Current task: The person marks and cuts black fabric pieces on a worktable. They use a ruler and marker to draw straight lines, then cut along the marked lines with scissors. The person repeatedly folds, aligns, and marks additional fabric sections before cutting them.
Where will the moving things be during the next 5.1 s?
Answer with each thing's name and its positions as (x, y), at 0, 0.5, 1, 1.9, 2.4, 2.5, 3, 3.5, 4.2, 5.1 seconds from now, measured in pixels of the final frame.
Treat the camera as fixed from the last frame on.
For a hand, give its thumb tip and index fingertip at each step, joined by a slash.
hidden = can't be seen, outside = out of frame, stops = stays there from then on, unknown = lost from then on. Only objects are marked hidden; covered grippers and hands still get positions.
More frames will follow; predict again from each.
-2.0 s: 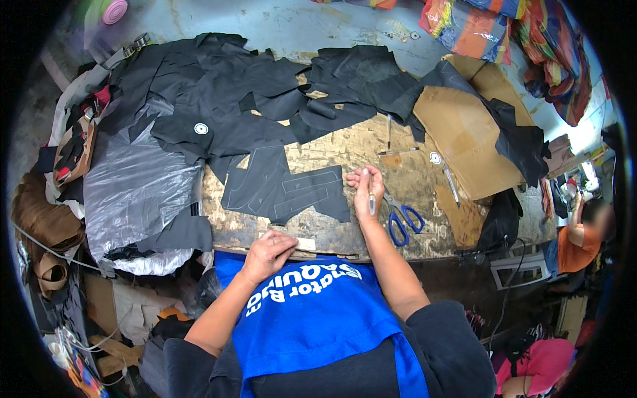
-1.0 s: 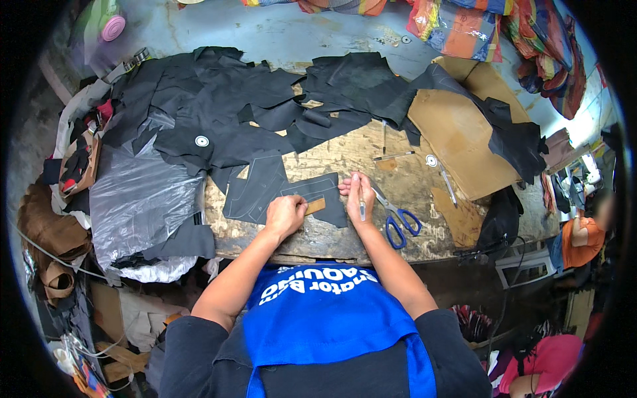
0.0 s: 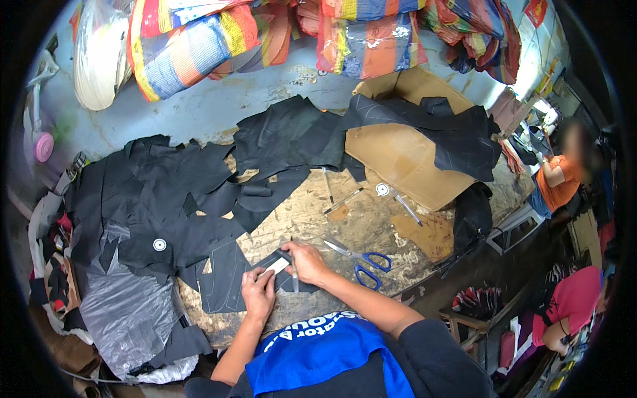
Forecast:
marking pen: (295, 274) (448, 152) (409, 201) (321, 287) (352, 244) (349, 244) (342, 245) (344, 251) (370, 236) (314, 225)
cardboard ruler strip: (276, 268) (258, 300) (277, 288) (294, 284) (317, 230) (316, 230) (312, 229) (312, 229) (340, 226) (293, 215)
small black fabric piece with traced outlines: (251, 277) (369, 178) (403, 119) stops
long black fabric sheet with traced outlines: (289, 137) (289, 137) (289, 137) (289, 137) (289, 137) (289, 137) (295, 139) (239, 169) (226, 262) (228, 277)
left hand: (272, 278)/(271, 272) (257, 310)/(257, 304) (277, 298)/(276, 291) (297, 295)/(294, 285) (255, 264)/(250, 257) (247, 233)/(244, 230) (260, 135)/(260, 143) (173, 199)/(181, 185) (165, 337)/(153, 333) (154, 360)/(141, 357)
right hand: (287, 269)/(285, 250) (394, 142)/(387, 128) (387, 170)/(393, 162) (305, 281)/(305, 276) (337, 230)/(339, 226) (337, 229)/(339, 226) (332, 233)/(334, 230) (333, 231)/(335, 228) (354, 224)/(354, 221) (309, 221)/(311, 211)

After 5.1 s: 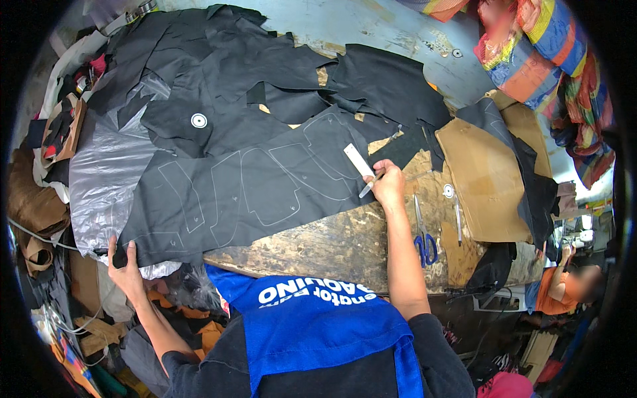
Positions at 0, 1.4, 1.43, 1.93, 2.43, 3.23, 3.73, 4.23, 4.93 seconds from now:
marking pen: (371, 184) (437, 250) (441, 247) (377, 258) (379, 257) (340, 242) (435, 270) (360, 259) (343, 202)
cardboard ruler strip: (359, 163) (441, 218) (441, 214) (371, 221) (373, 218) (385, 216) stops
long black fabric sheet with traced outlines: (257, 189) (312, 216) stops
rectangular black fabric scrap: hidden (362, 134) (362, 134) (367, 137) (399, 150) (294, 212) (312, 219) (300, 250) hidden
left hand: (127, 246)/(114, 237) (162, 219)/(134, 199) (168, 217)/(142, 196) (402, 154)/(415, 148) (410, 136)/(414, 137) (259, 215)/(256, 199) (232, 227)/(216, 175) (261, 259)/(268, 237) (319, 129)/(311, 120)
right hand: (368, 177)/(377, 169) (433, 236)/(441, 232) (431, 231)/(439, 226) (368, 240)/(376, 241) (370, 236)/(377, 236) (327, 218)/(336, 214) (388, 244)/(423, 227) (335, 246)/(341, 234) (338, 183)/(346, 177)

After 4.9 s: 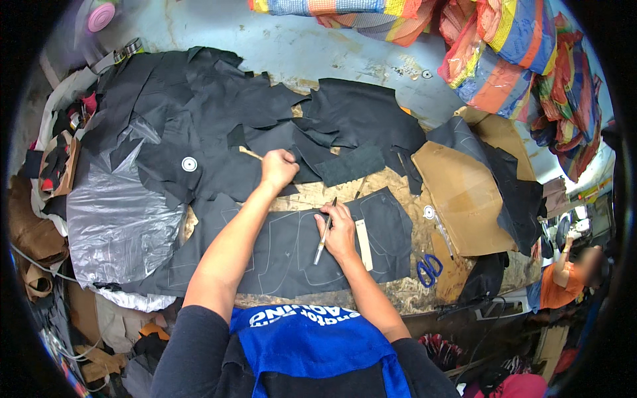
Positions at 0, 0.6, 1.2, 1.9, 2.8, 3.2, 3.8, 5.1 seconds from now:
marking pen: (324, 234) (370, 229) (359, 255) (347, 238) (363, 274) stops
short black fabric scrap: (304, 164) (303, 236) (290, 251) (296, 230) (332, 180) stops
pointed black fabric scrap with markings: (231, 177) (231, 177) (231, 177) (218, 166) (291, 193) (265, 200) (265, 219) (284, 241)
black fabric piece with round white sticker: (176, 169) (176, 169) (176, 169) (165, 156) (177, 170) stops
left hand: (297, 166)/(290, 157) (254, 239)/(272, 233) (258, 263)/(254, 230) (215, 166)/(197, 152) (260, 178)/(266, 166) (253, 186)/(270, 179) (253, 221)/(267, 195) (260, 244)/(261, 230)
right hand: (318, 216)/(325, 210) (367, 216)/(322, 197) (321, 250)/(320, 233) (321, 231)/(324, 219) (366, 260)/(374, 254) stops

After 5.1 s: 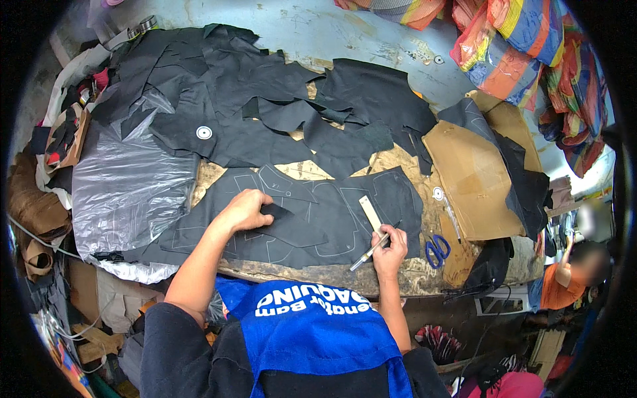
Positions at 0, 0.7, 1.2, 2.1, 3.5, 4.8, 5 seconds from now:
marking pen: (371, 250) (368, 248) (366, 251) (375, 250) (373, 253) (360, 251) (343, 237)
cardboard ruler strip: (371, 216) (372, 217) (379, 230) (373, 216) (373, 216) (371, 211) (376, 217)
pointed black fabric scrap with markings: (294, 214) (326, 272) hidden hidden hidden hidden hidden
black fabric piece with round white sticker: (190, 136) (190, 136) (190, 136) (196, 121) (108, 127) stops
wide black fabric piece with V notch: hidden hidden hidden (203, 109) (203, 109) (203, 109) (216, 107)
left hand: (269, 215)/(270, 202) (321, 263)/(340, 264) (491, 227)/(487, 207) (205, 127)/(201, 136) (212, 144)/(208, 137) (240, 88)/(240, 72) (233, 103)/(218, 104)
right hand: (375, 235)/(383, 229) (373, 234)/(381, 228) (373, 232)/(381, 225) (379, 235)/(386, 229) (379, 237)/(385, 231) (365, 223)/(372, 216) (336, 205)/(336, 198)

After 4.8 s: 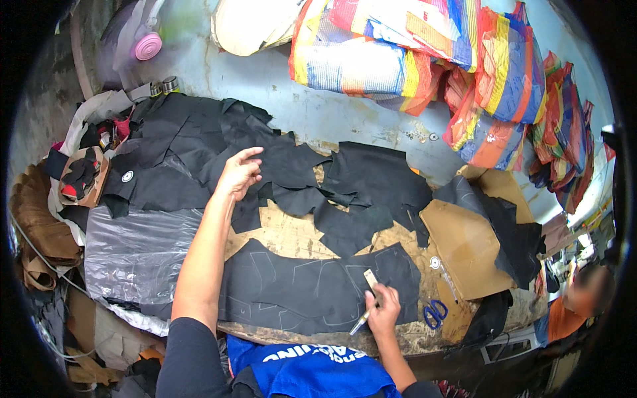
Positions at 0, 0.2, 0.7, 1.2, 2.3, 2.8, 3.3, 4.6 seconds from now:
marking pen: (363, 318) (348, 307) (343, 301) (356, 292) (418, 286) (403, 270) (364, 314) (350, 319)
wide black fabric piece with V notch: (244, 194) (243, 193) (254, 174) (269, 243) (292, 278) (297, 276) (281, 285) (245, 200)
curled black fabric scrap: (297, 199) (297, 199) (297, 199) (297, 199) (297, 199) (297, 199) (297, 199) (303, 177)
left hand: (256, 170)/(256, 153) (249, 182)/(234, 179) (260, 167)/(266, 159) (189, 266)/(223, 217) (206, 276)/(193, 229) (217, 274)/(194, 222) (226, 280)/(232, 269) (317, 188)/(302, 176)
right hand: (368, 294)/(374, 288) (341, 280)/(341, 273) (325, 282)/(316, 278) (335, 293)/(298, 250) (376, 261)/(368, 245) (364, 257)/(358, 244) (355, 292)/(362, 282) (339, 302)/(346, 295)

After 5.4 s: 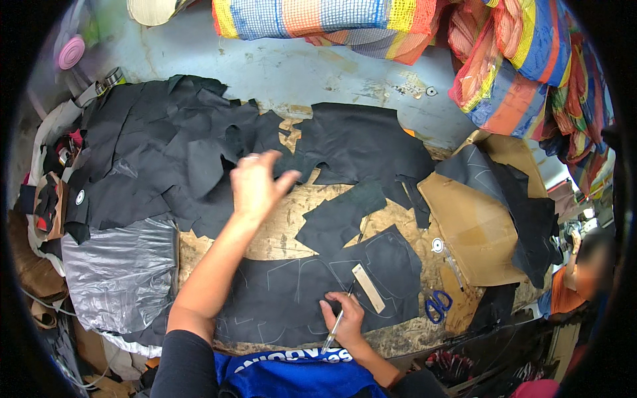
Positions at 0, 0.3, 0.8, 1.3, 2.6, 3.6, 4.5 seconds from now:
marking pen: (336, 321) (337, 320) (334, 318) (372, 360) (340, 330) (297, 289) (361, 295)
cardboard ruler strip: (368, 289) (368, 289) (368, 289) hidden (313, 290) (277, 297) (297, 299)
curled black fabric scrap: (214, 164) (247, 183) stops
small angular black fabric scrap: (301, 162) (305, 144) (280, 225) (292, 340) (281, 309) stops
left hand: (289, 178)/(270, 148) (303, 144)/(304, 142) (260, 231)/(267, 218) (245, 333)/(255, 315) (311, 348)/(299, 320) (319, 347)/(309, 313) (314, 342)/(311, 309)
right hand: (322, 302)/(330, 295) (322, 302)/(330, 295) (323, 296)/(331, 290) (325, 342)/(336, 306) (324, 308)/(331, 290) (271, 302)/(271, 298) (332, 295)/(334, 297)

